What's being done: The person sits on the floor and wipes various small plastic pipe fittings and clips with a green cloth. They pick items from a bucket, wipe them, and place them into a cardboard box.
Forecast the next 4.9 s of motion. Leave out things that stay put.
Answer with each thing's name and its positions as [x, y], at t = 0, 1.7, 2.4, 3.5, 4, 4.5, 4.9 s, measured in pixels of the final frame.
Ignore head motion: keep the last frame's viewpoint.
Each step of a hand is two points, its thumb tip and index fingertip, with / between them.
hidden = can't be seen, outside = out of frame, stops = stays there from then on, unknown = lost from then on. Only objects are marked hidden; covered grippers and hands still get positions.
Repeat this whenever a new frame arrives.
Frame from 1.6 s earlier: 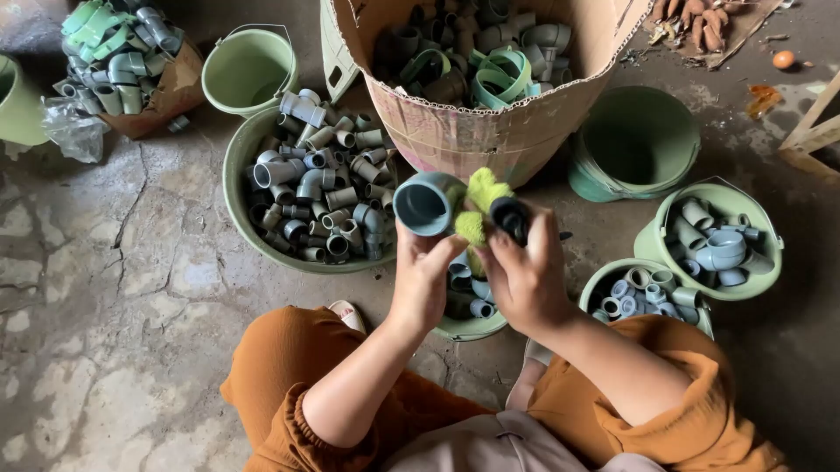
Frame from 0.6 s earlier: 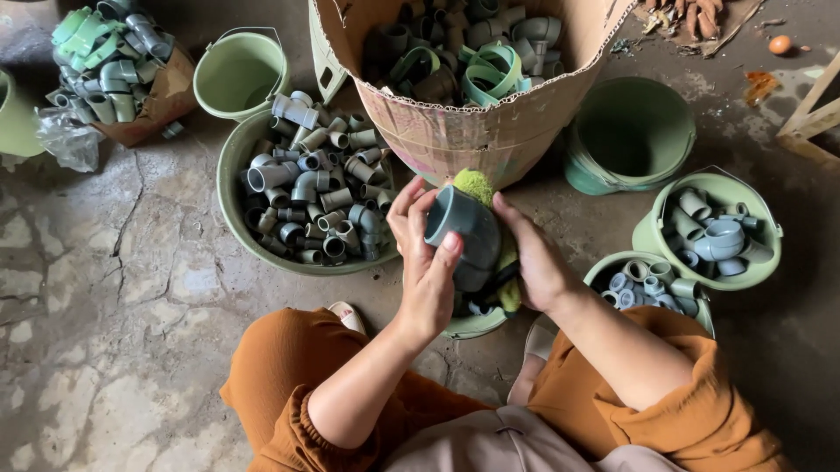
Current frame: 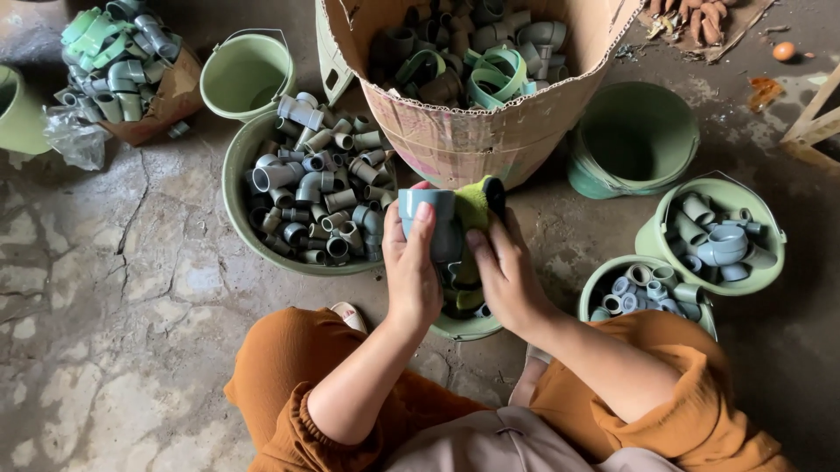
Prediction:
green cloth with black trim: [475, 220] [583, 174] [596, 165] [537, 168] [497, 185] [467, 227] [507, 200]
blue-gray pipe elbow: [432, 220] hidden [432, 83] stops
small gray-green pipe coupling: hidden [507, 232] [476, 237] [474, 199] [478, 209] [405, 164] [475, 198]
right hand: [472, 230]/[469, 205] [613, 127]/[586, 134] [627, 121]/[600, 128] [538, 165]/[525, 165] [523, 222]/[524, 184] [474, 234]/[464, 223] [520, 204]/[500, 191]

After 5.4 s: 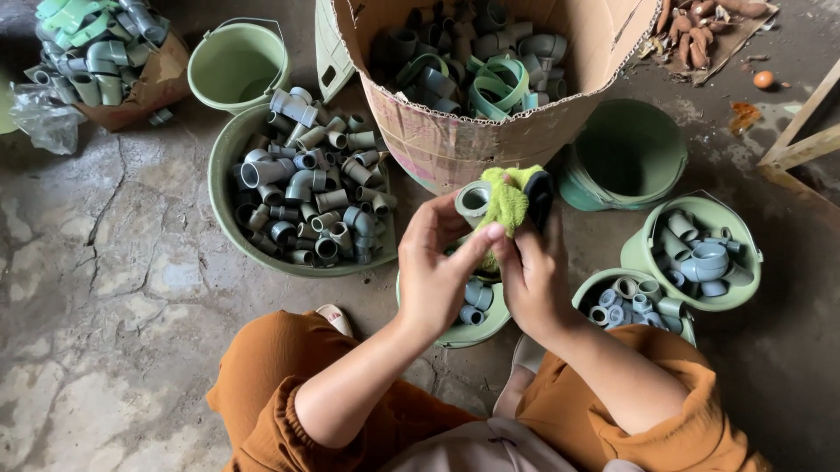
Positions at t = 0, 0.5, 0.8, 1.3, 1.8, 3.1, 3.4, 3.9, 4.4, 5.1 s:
green cloth with black trim: [512, 203] [505, 209] [505, 221] [508, 222] [501, 213] [513, 224] [549, 193] [543, 203] [543, 200] [526, 188]
blue-gray pipe elbow: [460, 269] [460, 269] [460, 269] [460, 269] [460, 269] [460, 269] [460, 269] [465, 266] [487, 247] [503, 241]
left hand: [501, 225]/[471, 193] [494, 222]/[457, 198] [488, 209]/[475, 197] [485, 207]/[478, 200] [480, 207]/[463, 182] [438, 98]/[410, 68] [455, 252]/[446, 235] [470, 269]/[440, 264] [480, 241]/[479, 257] [504, 274]/[480, 222]
right hand: [492, 227]/[499, 200] [496, 230]/[498, 210] [507, 217]/[496, 203] [512, 211]/[512, 191] [493, 225]/[502, 219] [519, 199]/[515, 185] [550, 169]/[569, 185] [550, 179]/[553, 156] [552, 172]/[544, 160] [543, 193]/[525, 191]

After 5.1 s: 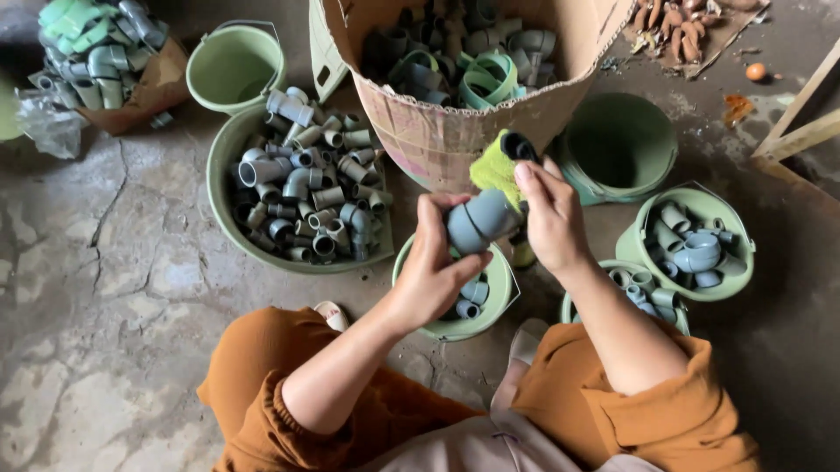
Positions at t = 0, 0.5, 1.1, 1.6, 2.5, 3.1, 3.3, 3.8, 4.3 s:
green cloth with black trim: [503, 170] [480, 193] [539, 172] [531, 244] [441, 220] [486, 208] [498, 213] [503, 199] [492, 254]
blue-gray pipe elbow: [479, 220] [438, 199] [430, 169] [476, 225] [395, 179] [432, 199] [442, 206] [472, 286] [435, 227]
left hand: [483, 254]/[459, 204] [453, 229]/[440, 200] [428, 195]/[418, 183] [466, 264]/[453, 195] [361, 158]/[406, 165] [414, 194]/[428, 177] [421, 202]/[436, 180] [460, 248]/[486, 256] [422, 200]/[450, 201]
right hand: [519, 174]/[503, 173] [465, 232]/[477, 213] [515, 196]/[520, 184] [508, 168]/[469, 221] [459, 239]/[460, 231] [493, 236]/[476, 217] [501, 225]/[490, 202] [537, 240]/[508, 209] [501, 289]/[501, 269]

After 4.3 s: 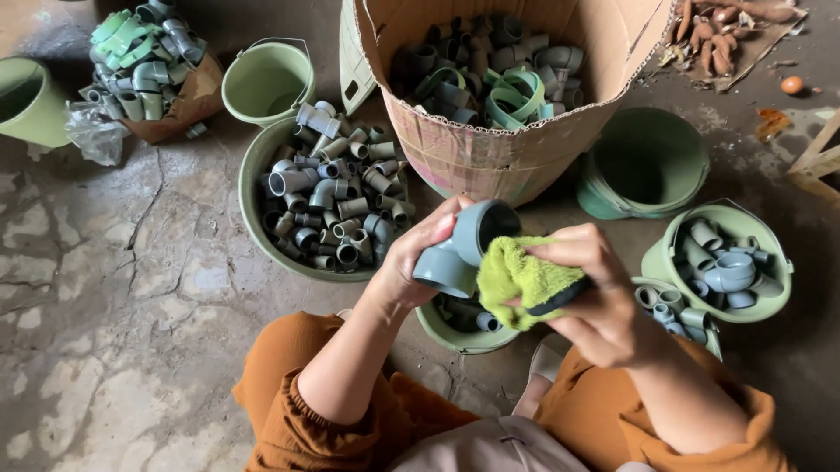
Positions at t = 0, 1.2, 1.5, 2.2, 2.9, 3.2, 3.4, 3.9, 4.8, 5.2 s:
green cloth with black trim: [522, 278] [572, 190] [574, 189] [587, 191] [586, 188] [598, 187] [567, 177] [510, 196] [494, 205] [531, 229]
blue-gray pipe elbow: [465, 248] [428, 82] [443, 84] stops
blue-gray pipe elbow: hidden [491, 295] [491, 295] [493, 267] [496, 243] [525, 218] [520, 207] [428, 175] [505, 216] [467, 198]
left hand: [454, 223]/[481, 223] [437, 101]/[409, 62] [450, 164]/[428, 138] [448, 291]/[450, 275] [468, 248]/[469, 256] [483, 217]/[486, 228] [487, 214]/[502, 217] [431, 193]/[445, 197] [491, 257]/[472, 224] [437, 217]/[443, 205]
right hand: [531, 313]/[531, 293] [585, 204]/[577, 207] [586, 202]/[579, 205] [603, 202]/[589, 202] [598, 199]/[582, 204] [619, 178]/[598, 158] [578, 186]/[571, 157] [520, 220]/[512, 212] [525, 208]/[520, 221] [537, 220]/[537, 242]

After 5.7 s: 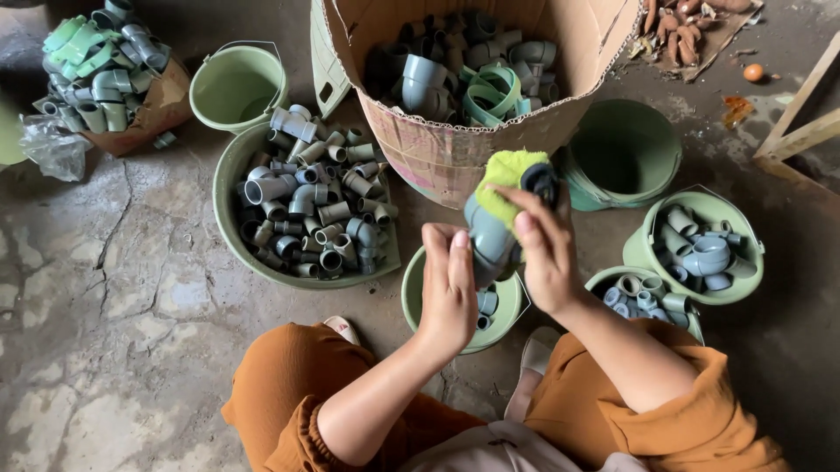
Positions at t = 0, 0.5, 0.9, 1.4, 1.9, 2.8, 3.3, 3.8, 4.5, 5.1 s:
green cloth with black trim: [514, 186] [507, 202] [518, 224] [493, 222] [534, 259] [504, 266] [479, 250] [481, 242] [550, 238] [566, 205]
blue-gray pipe elbow: [423, 83] [423, 83] [423, 83] [423, 83] [423, 83] [423, 83] [423, 83] [423, 83] [423, 83] [445, 81]
blue-gray pipe elbow: [488, 239] [487, 252] [496, 258] [449, 199] [499, 215] [416, 196] [427, 214] [428, 203] [430, 187] [503, 101]
left hand: [451, 234]/[464, 237] [452, 231]/[466, 243] [469, 221]/[482, 242] [466, 211]/[460, 213] [492, 239]/[478, 194] [442, 198]/[434, 179] [432, 198]/[462, 203] [490, 273]/[459, 236] [464, 195]/[425, 182] [425, 95]/[407, 84]
right hand: [521, 223]/[491, 194] [505, 243]/[482, 211] [532, 258]/[513, 207] [462, 262]/[480, 211] [480, 260]/[490, 233] [479, 267]/[488, 260] [483, 271]/[486, 267] [485, 272]/[481, 246] [539, 186]/[526, 210] [572, 152]/[563, 162]

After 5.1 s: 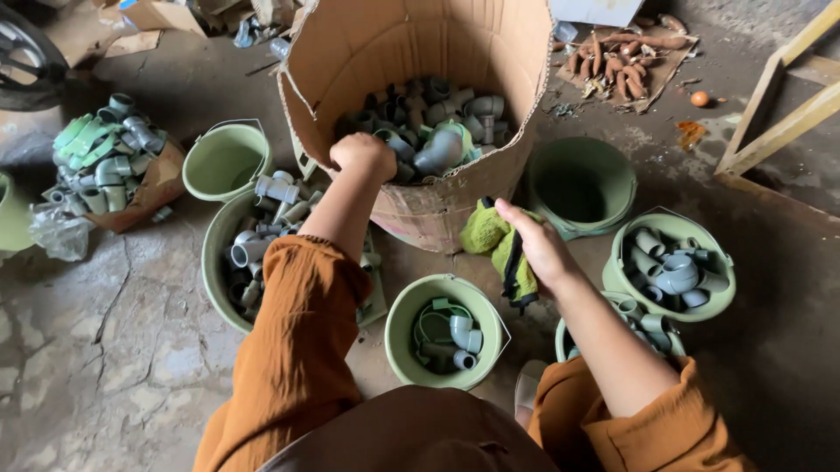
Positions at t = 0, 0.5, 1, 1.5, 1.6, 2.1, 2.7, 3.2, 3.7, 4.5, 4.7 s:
green cloth with black trim: [501, 246] [503, 238] [541, 214] [539, 213] [536, 212] [516, 220] [438, 239] [462, 220] [402, 280] [446, 316] [450, 308]
gray-green pipe tee: [438, 354] [438, 354] [438, 354] [442, 330] [442, 325] [446, 299] [427, 290] [431, 280] [384, 239] [401, 258] [403, 253]
left hand: [381, 158]/[365, 150] [429, 100]/[405, 96] [486, 260]/[478, 252] [437, 359]/[436, 345] [433, 357]/[431, 348] [441, 320]/[422, 298] [425, 314]/[415, 287] [437, 313]/[431, 295] [359, 259]/[389, 262] [376, 282]/[381, 266] [385, 287]/[381, 259]
right hand: [495, 201]/[497, 208] [499, 197]/[499, 203] [561, 172]/[539, 177] [558, 169]/[536, 173] [555, 172]/[533, 178] [529, 179]/[511, 187] [434, 265]/[431, 250] [468, 235]/[461, 225] [399, 308]/[395, 289] [421, 287]/[432, 255] [428, 278]/[436, 262]

